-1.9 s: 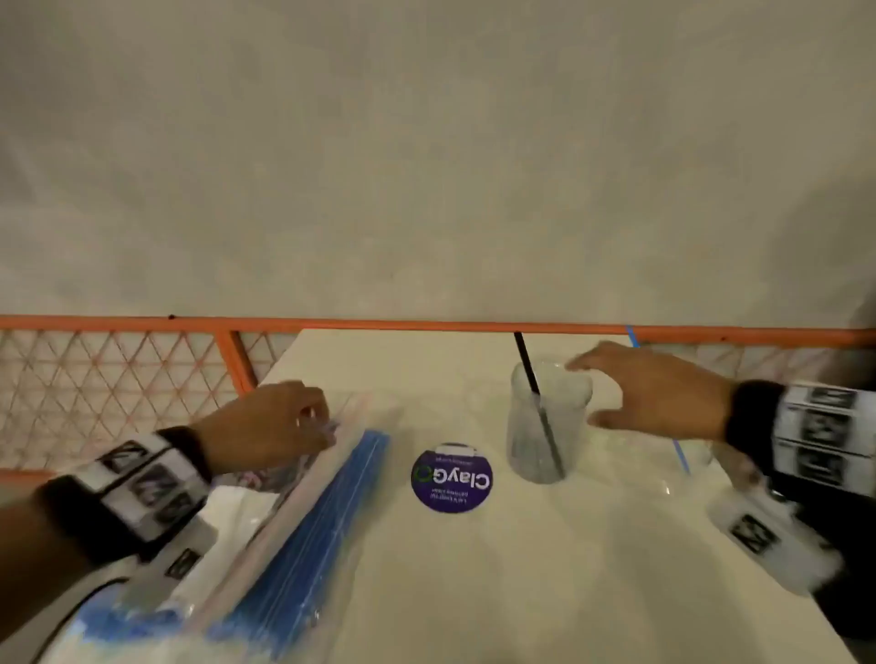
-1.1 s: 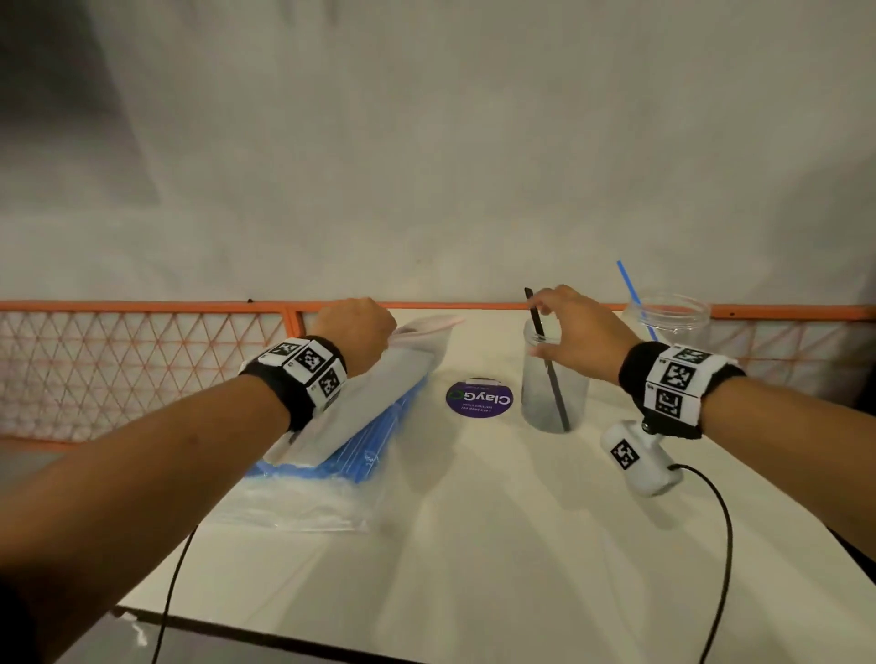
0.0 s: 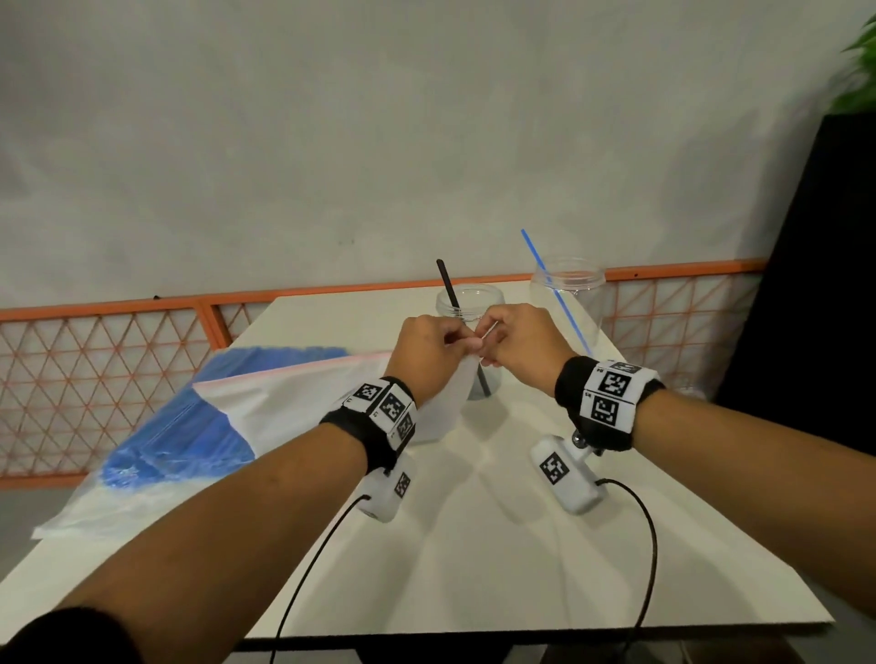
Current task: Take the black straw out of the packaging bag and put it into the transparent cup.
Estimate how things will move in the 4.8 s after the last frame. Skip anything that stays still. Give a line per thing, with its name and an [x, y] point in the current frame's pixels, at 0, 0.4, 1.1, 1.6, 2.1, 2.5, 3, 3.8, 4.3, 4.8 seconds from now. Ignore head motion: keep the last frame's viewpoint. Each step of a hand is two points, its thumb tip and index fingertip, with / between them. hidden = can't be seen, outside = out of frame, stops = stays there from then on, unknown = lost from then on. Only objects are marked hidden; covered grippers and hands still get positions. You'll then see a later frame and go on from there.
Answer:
white zip bag with pink edge: [335, 400] [330, 413] [416, 395] [421, 407] [426, 413] [428, 414] [419, 411] [406, 406] [387, 393] [415, 416]
bunch of black straws: hidden hidden hidden hidden hidden hidden [459, 344] [471, 362] [467, 387] [454, 194]
left hand: [476, 344]/[476, 348] [467, 343]/[455, 349] [299, 344]/[288, 354] [438, 387]/[448, 341] [465, 366]/[464, 369] [473, 385]/[463, 382] [471, 367]/[454, 371] [509, 310]/[507, 324] [500, 370]/[504, 377] [479, 181]/[486, 191]
right hand: [487, 351]/[479, 342] [466, 348]/[468, 351] [545, 335]/[537, 336] [524, 338]/[524, 340] [491, 361]/[504, 382] [504, 370]/[483, 361] [500, 363]/[478, 365] [480, 394]/[474, 381] [492, 384]/[493, 398] [486, 390]/[469, 374]

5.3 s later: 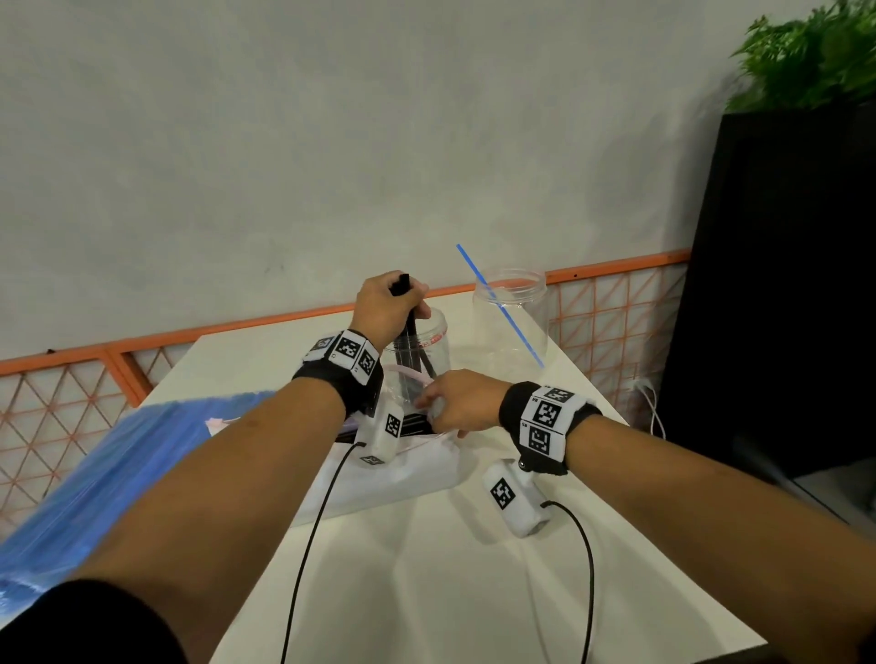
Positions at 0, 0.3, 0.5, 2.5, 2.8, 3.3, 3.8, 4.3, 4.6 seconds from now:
white zip bag with pink edge: [376, 465] [366, 471] [372, 464] [322, 444] [356, 476] [363, 475] stops
bunch of black straws: hidden hidden hidden [407, 440] [354, 288] [392, 305] hidden hidden hidden
left hand: [422, 289]/[424, 293] [404, 258]/[392, 257] [407, 388]/[414, 394] [445, 409]/[446, 421] [376, 250]/[386, 261] [413, 273]/[414, 283] [411, 249]/[409, 259] [408, 433]/[405, 420] [406, 432]/[396, 429]
right hand: [435, 422]/[414, 406] [444, 413]/[415, 401] [443, 413]/[415, 393] [430, 428]/[434, 426] [414, 447]/[405, 426] [418, 445]/[405, 425] [425, 440]/[406, 423] [434, 432]/[406, 383] [432, 426]/[407, 390]

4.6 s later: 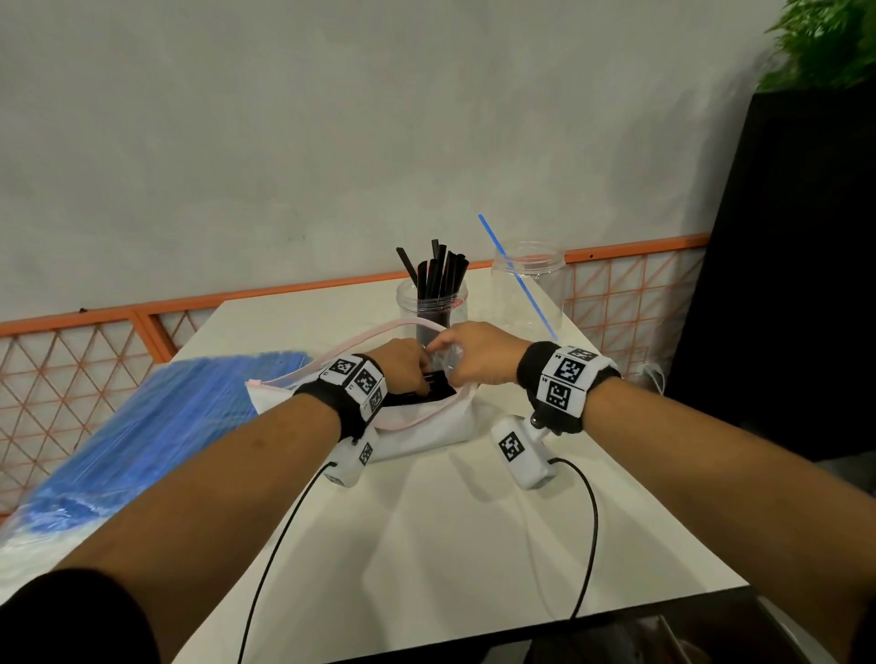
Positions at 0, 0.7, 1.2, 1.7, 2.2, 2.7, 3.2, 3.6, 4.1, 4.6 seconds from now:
bunch of black straws: hidden [388, 328] [431, 361] [432, 356] [409, 199] [430, 291] hidden hidden hidden hidden
left hand: [425, 390]/[416, 387] [442, 311]/[433, 324] [467, 299]/[452, 335] [467, 315]/[462, 345] [439, 165]/[435, 193] [445, 238]/[449, 246] [425, 369]/[427, 373] [437, 385]/[412, 385] [437, 346]/[432, 357] [458, 274]/[464, 304]
right hand: [451, 382]/[427, 350] [441, 398]/[417, 377] [431, 408]/[441, 401] [444, 398]/[446, 391] [440, 410]/[422, 386] [438, 405]/[421, 384] [450, 392]/[434, 374] [454, 373]/[432, 342] [459, 379]/[435, 356] [443, 403]/[449, 400]

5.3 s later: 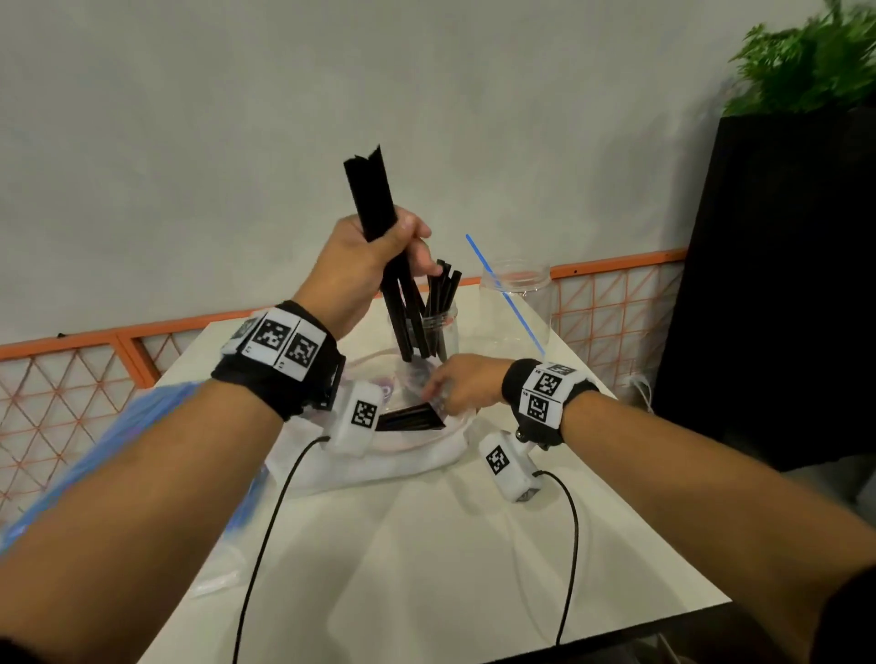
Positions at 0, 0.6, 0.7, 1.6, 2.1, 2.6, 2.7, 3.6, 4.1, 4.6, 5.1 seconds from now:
white zip bag with pink edge: [372, 449] [382, 446] [381, 447] [391, 441] [395, 442] [382, 437] [379, 440] [362, 432] [370, 444] [380, 445] [387, 444]
bunch of black straws: [389, 252] [419, 272] [420, 278] hidden hidden hidden hidden hidden hidden hidden hidden
bunch of black straws: hidden hidden hidden hidden hidden [411, 386] [401, 363] [423, 407] [388, 211] [430, 286] hidden
left hand: [409, 221]/[423, 238] [431, 248]/[424, 222] [433, 260]/[422, 217] [420, 397]/[412, 401] [432, 405]/[431, 398] [420, 398]/[423, 397] [412, 376]/[407, 383] [461, 362]/[445, 390] [393, 156]/[390, 189] [448, 244]/[436, 246] [422, 390]/[422, 397]
right hand: [451, 408]/[424, 404] [452, 406]/[428, 399] [454, 406]/[427, 399] [449, 398]/[431, 388] [450, 396]/[436, 395] [466, 399]/[457, 401] [459, 407]/[439, 407] [440, 416]/[446, 421] [451, 417]/[425, 409] [450, 418]/[423, 405] [446, 416]/[429, 399]

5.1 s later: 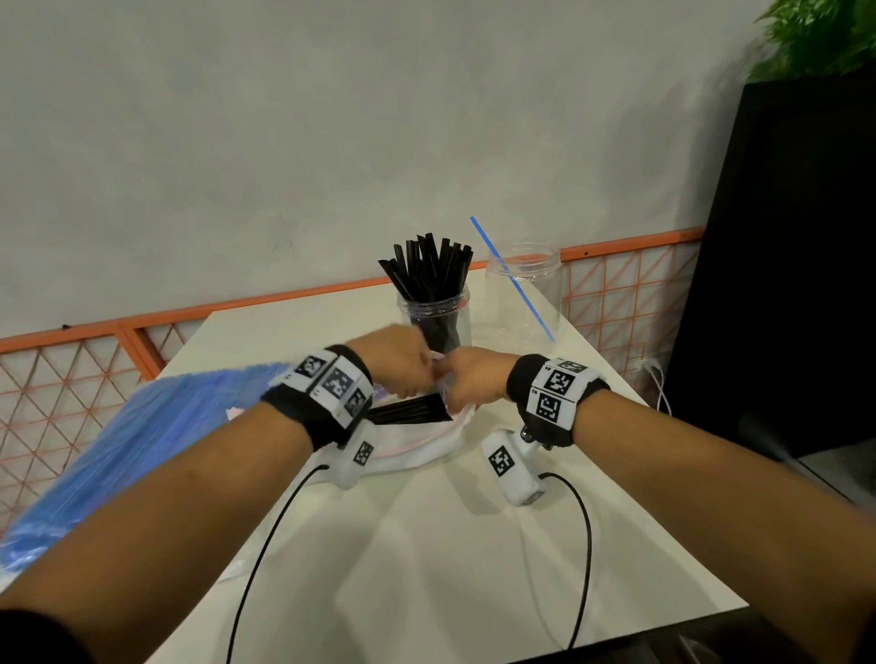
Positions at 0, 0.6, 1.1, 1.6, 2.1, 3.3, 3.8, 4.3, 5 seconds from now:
white zip bag with pink edge: [390, 438] [393, 440] [375, 435] [368, 435] [377, 442] [368, 425] [371, 432] [378, 440] [375, 442]
bunch of black straws: hidden hidden [411, 400] [361, 338] [415, 380] [414, 235] [427, 301] hidden hidden
left hand: [426, 382]/[426, 390] [418, 410]/[421, 402] [415, 414]/[408, 413] [405, 296]/[395, 317] [450, 337]/[441, 362] [443, 214]/[432, 234] [450, 236]/[442, 238] [438, 326]/[448, 329] [422, 418]/[417, 412]
right hand: [452, 409]/[433, 391] [447, 403]/[417, 373] [457, 408]/[448, 397] [440, 395]/[415, 392] [444, 413]/[447, 413] [441, 343]/[429, 322] [445, 362]/[445, 323] [454, 393]/[435, 394] [464, 400]/[446, 409]

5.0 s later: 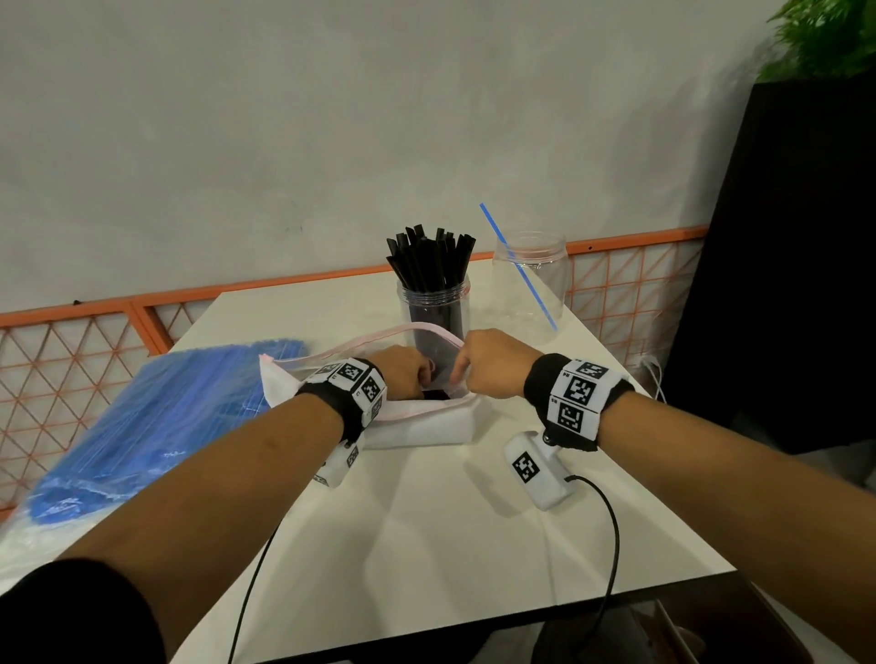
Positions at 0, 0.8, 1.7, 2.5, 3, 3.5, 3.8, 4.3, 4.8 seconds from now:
white zip bag with pink edge: [383, 413] [382, 417] [388, 414] [377, 422] [348, 396] [346, 389] [364, 406] [374, 402] [387, 409]
bunch of black straws: hidden [422, 390] [401, 317] [428, 362] [425, 385] [423, 381] [415, 350] [371, 191] [424, 261]
left hand: [427, 395]/[423, 390] [426, 395]/[426, 392] [434, 295]/[429, 303] [458, 326]/[462, 350] [461, 366]/[458, 375] [454, 374]/[457, 383] [447, 333]/[449, 348] [401, 168]/[403, 181] [451, 210]/[415, 155]
right hand: [470, 377]/[452, 385] [465, 385]/[469, 386] [468, 381]/[443, 363] [454, 354]/[449, 339] [437, 343]/[442, 281] [444, 343]/[436, 283] [446, 328]/[440, 296] [453, 323]/[444, 306] [458, 328]/[444, 297]

